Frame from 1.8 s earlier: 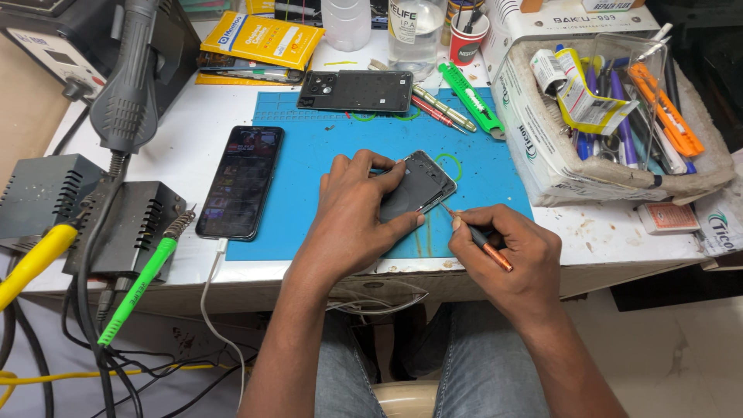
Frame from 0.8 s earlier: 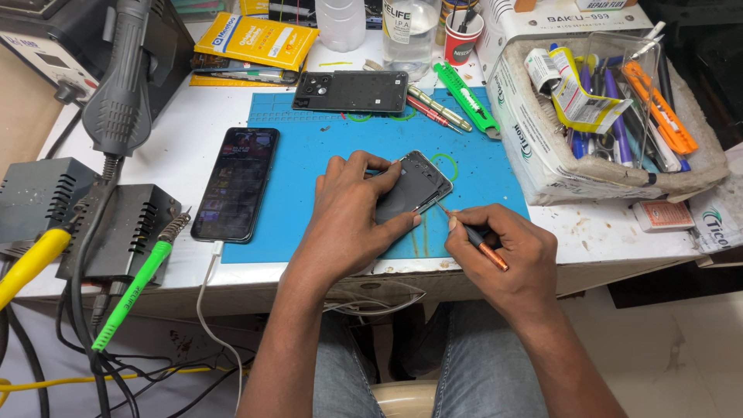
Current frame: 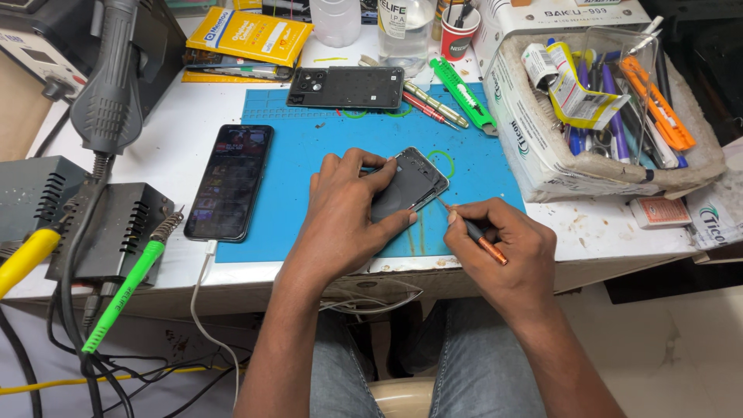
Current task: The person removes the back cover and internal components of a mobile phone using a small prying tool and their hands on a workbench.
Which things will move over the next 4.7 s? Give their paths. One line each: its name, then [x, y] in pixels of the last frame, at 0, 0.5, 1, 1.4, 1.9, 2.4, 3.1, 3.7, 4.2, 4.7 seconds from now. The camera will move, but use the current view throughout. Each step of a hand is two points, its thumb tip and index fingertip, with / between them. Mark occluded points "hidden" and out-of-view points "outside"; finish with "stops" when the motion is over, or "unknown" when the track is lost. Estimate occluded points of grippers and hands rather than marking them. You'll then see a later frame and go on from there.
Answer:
opened phone body without back cover: [397, 190] [397, 191] [398, 191] [396, 191] [398, 191] [395, 191] [397, 193] [393, 221] [392, 279] [398, 283]
black and copper prying tool: [475, 233] [476, 234] [477, 235] [475, 233] [477, 234] [473, 234] [492, 223] [526, 214] [532, 168] [572, 182]
left hand: [413, 223]/[393, 164] [414, 222]/[394, 164] [414, 222]/[394, 163] [414, 222]/[392, 164] [413, 223]/[393, 164] [412, 222]/[392, 164] [412, 224]/[383, 155] [424, 224]/[386, 148] [367, 226]/[433, 212] [386, 234]/[436, 201]
right hand: [454, 219]/[461, 213] [454, 219]/[459, 213] [454, 220]/[460, 214] [454, 221]/[458, 214] [454, 218]/[459, 212] [454, 220]/[459, 213] [470, 208]/[475, 194] [475, 213]/[496, 191] [445, 167]/[507, 134] [496, 154]/[545, 156]

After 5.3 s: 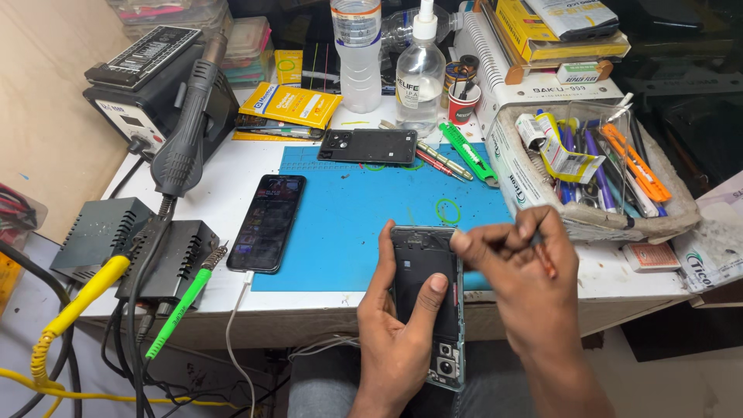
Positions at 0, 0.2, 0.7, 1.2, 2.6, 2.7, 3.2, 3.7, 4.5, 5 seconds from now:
opened phone body without back cover: [423, 296] [418, 294] [422, 284] [389, 239] [395, 231] stops
black and copper prying tool: [541, 252] [559, 235] [553, 254] [535, 254] [467, 262] stops
left hand: [441, 277]/[393, 224] [438, 273]/[388, 224] [447, 274]/[404, 211] [414, 269]/[375, 186] [420, 253]/[375, 177] [420, 252]/[374, 178] [418, 255]/[376, 181] stops
right hand: [469, 236]/[514, 231] [487, 220]/[529, 218] [491, 242]/[521, 239] [538, 231]/[499, 215] [446, 255]/[448, 250] stops

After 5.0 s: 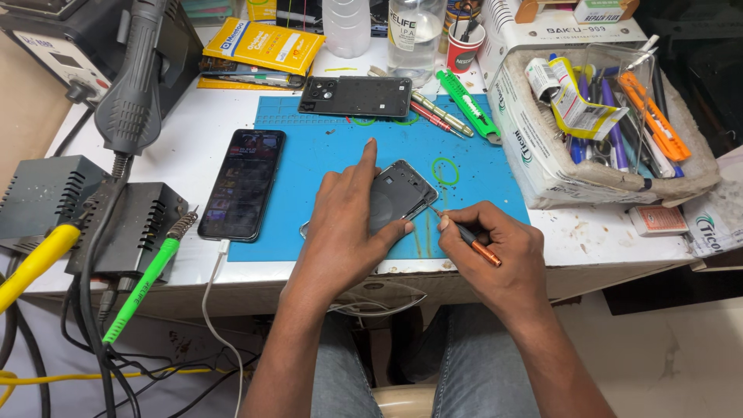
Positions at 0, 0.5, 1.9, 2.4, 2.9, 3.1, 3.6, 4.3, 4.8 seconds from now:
left hand: [410, 231]/[363, 141] [410, 230]/[365, 140] [410, 230]/[362, 141] [407, 229]/[362, 140] [409, 230]/[362, 141] [407, 228]/[361, 142] [404, 224]/[400, 182] [406, 224]/[406, 185] [405, 225]/[405, 186]

